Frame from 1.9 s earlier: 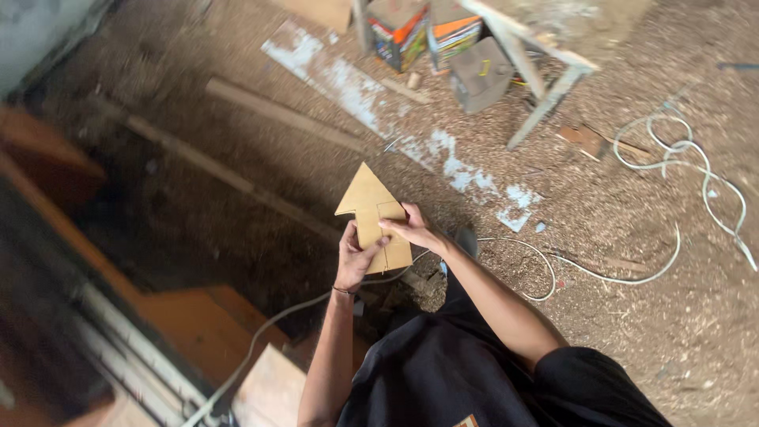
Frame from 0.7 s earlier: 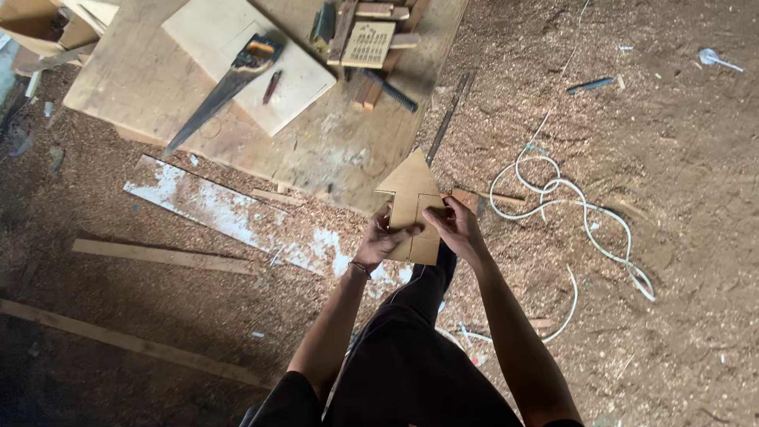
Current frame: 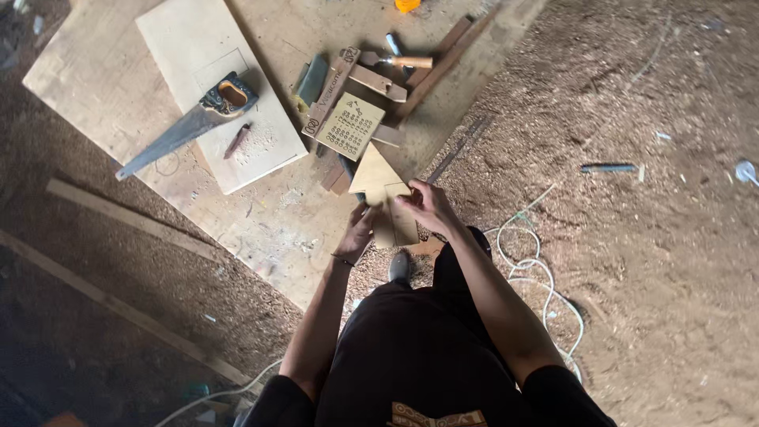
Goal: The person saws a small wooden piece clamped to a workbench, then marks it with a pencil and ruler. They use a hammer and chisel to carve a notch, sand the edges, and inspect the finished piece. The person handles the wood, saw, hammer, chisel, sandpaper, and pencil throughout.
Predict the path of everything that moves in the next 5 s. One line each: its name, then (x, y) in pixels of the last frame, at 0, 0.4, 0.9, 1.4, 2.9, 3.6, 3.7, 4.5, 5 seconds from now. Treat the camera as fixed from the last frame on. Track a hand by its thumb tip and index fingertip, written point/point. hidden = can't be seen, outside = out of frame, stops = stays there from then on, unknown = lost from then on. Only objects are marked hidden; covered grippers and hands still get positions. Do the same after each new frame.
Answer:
arrow-shaped wooden piece: (383, 193) (389, 150) (373, 143) (336, 195) (267, 260) (273, 249) (276, 246) (272, 237) (273, 238)
small brown sandpaper roll: (237, 140) (237, 140) (237, 140) (237, 140) (276, 253) (245, 218) (245, 224) (261, 217) (270, 232)
left hand: (375, 210)/(378, 198) (382, 175)/(383, 166) (369, 159)/(375, 155) (336, 209)/(337, 207) (290, 272)/(273, 289) (295, 269)/(274, 268) (299, 272)/(276, 264) (293, 245)/(269, 261) (299, 249)/(276, 261)
right hand: (400, 202)/(410, 194) (413, 140)/(413, 134) (417, 110)/(418, 113) (374, 120)/(377, 122) (294, 242)/(281, 257) (253, 222)/(253, 220) (256, 226)/(254, 223) (275, 221)/(274, 218) (281, 233)/(278, 235)

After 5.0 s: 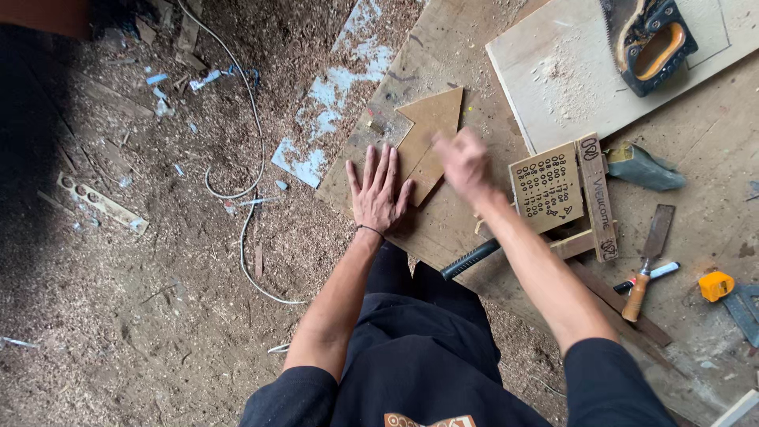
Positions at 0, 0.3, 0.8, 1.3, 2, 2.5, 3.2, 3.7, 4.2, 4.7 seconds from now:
small brown sandpaper roll: (436, 140) (453, 135) (428, 153) (440, 115) (405, 110) (459, 113) (434, 155) (420, 162) (431, 149) (408, 178)
left hand: (411, 181)/(392, 147) (410, 182)/(391, 148) (412, 181)/(392, 147) (411, 183)/(386, 152) (409, 181)/(386, 151) (408, 182)/(386, 153) (402, 178)/(389, 150) (402, 178)/(389, 150) (403, 179)/(389, 151) (395, 177)/(390, 151)
right hand: (432, 149)/(428, 142) (438, 149)/(429, 142) (437, 153)/(434, 148) (436, 130)/(435, 130) (420, 105)/(420, 100) (449, 132)/(449, 125) (441, 160)/(436, 156) (436, 153)/(429, 146) (442, 153)/(438, 148) (424, 171)/(422, 168)

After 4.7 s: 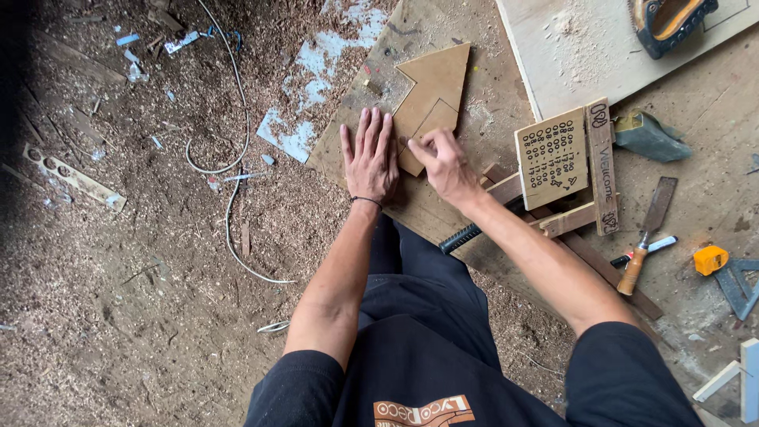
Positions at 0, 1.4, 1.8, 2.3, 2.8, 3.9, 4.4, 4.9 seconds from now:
arrow-shaped wooden piece: (429, 104) (428, 103) (428, 103) (426, 103) (424, 103) (425, 100) (414, 112) (417, 117)
small brown sandpaper roll: (407, 141) (439, 114) (411, 135) (450, 78) (414, 131) (479, 101) stops
left hand: (393, 141)/(387, 111) (385, 147)/(386, 116) (388, 141)/(385, 110) (389, 147)/(386, 115) (389, 143)/(385, 111) (436, 168)/(388, 113) (411, 172)/(394, 147) (477, 187)/(472, 168)
right hand: (424, 134)/(421, 132) (433, 132)/(432, 130) (435, 125)/(422, 120) (446, 104)/(440, 102) (429, 118)/(422, 115) (458, 169)/(456, 158) (446, 165)/(454, 144) (634, 211)/(633, 204)

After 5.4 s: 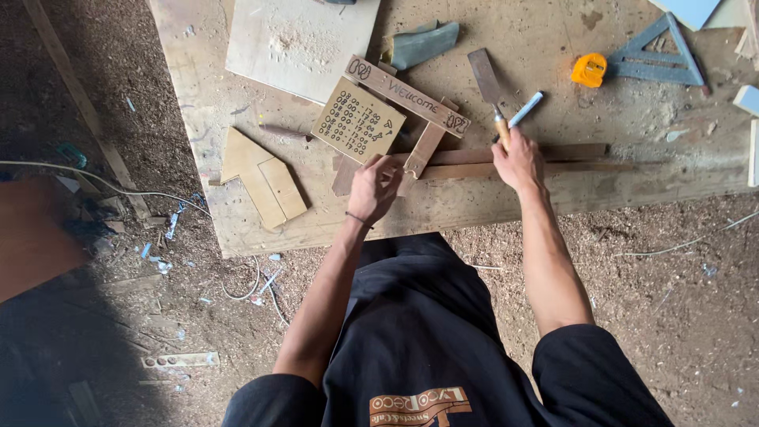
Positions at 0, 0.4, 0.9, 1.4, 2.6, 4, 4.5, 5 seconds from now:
wooden-handled chisel: (495, 104) (451, 132) (287, 210) (273, 241) (346, 208) (230, 225) (191, 210) (197, 191)
black-handled claw hammer: (361, 210) (361, 210) (361, 210) (404, 194) (486, 208) (293, 155) (295, 152) (289, 155)
left hand: (402, 169)/(403, 164) (443, 158)/(448, 146) (291, 215)/(305, 220) (271, 249)/(280, 239) (347, 222)/(355, 207) (212, 228)/(222, 220) (85, 228)/(163, 206) (147, 183)/(160, 204)
right hand: (498, 147)/(509, 140) (450, 176)/(446, 179) (371, 193)/(382, 182) (382, 190)/(390, 184) (471, 235)/(491, 201) (275, 181)/(281, 171) (267, 179)/(283, 168) (263, 181)/(277, 168)

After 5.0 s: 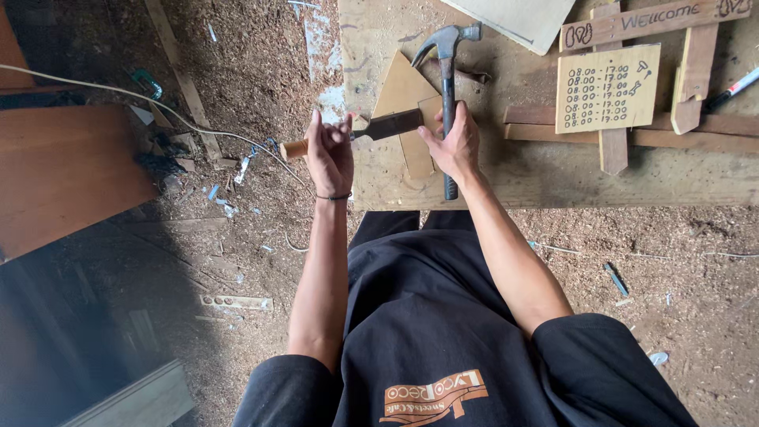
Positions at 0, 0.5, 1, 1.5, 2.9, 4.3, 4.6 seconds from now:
arrow-shaped wooden piece: (408, 109) (407, 108) (410, 105) (410, 101) (412, 99) (421, 124) (421, 124)
wooden-handled chisel: (353, 134) (354, 137) (358, 138) (366, 134) (385, 126) (398, 126) (396, 120)
black-handled claw hammer: (448, 102) (448, 103) (448, 101) (448, 99) (448, 99) (525, 115) (510, 143)
left hand: (311, 118)/(319, 144) (312, 121)/(320, 151) (322, 126)/(327, 152) (337, 125)/(345, 148) (363, 108)/(376, 128) (395, 102)/(402, 128) (415, 94)/(415, 119)
right hand: (422, 129)/(444, 116) (423, 127)/(443, 117) (424, 123)/(443, 116) (425, 121)/(442, 116) (421, 126)/(443, 113) (495, 153)/(495, 161) (503, 181)/(517, 160)

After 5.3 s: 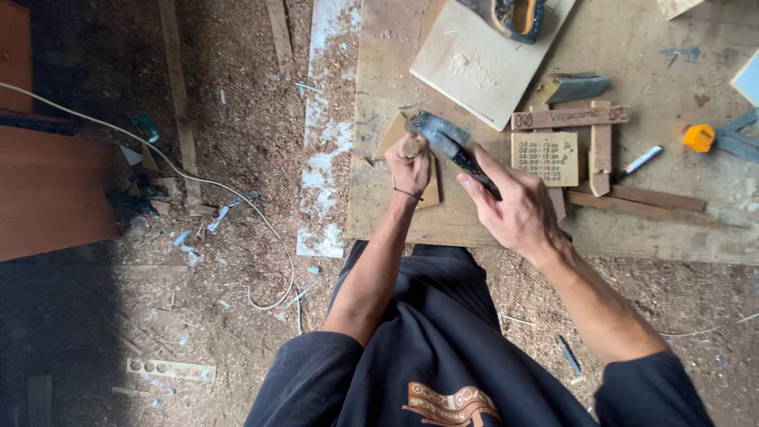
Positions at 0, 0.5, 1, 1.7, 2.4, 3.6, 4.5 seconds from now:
wooden-handled chisel: (410, 147) (402, 141) (399, 144) (390, 147) hidden (388, 142) hidden
black-handled claw hammer: (461, 155) (463, 144) (473, 141) (445, 167) (479, 169) (439, 152) (456, 173)
left hand: (422, 142)/(419, 154) (420, 130)/(410, 151) (421, 132)/(409, 146) (415, 136)/(409, 135) (431, 141)/(424, 133) (410, 134)/(404, 150) (424, 133)/(418, 139)
right hand: (466, 183)/(472, 150) (461, 167)/(469, 167) (473, 165)/(480, 176) (449, 180)/(450, 147) (469, 189)/(475, 170) (436, 166)/(453, 143) (450, 188)/(463, 167)

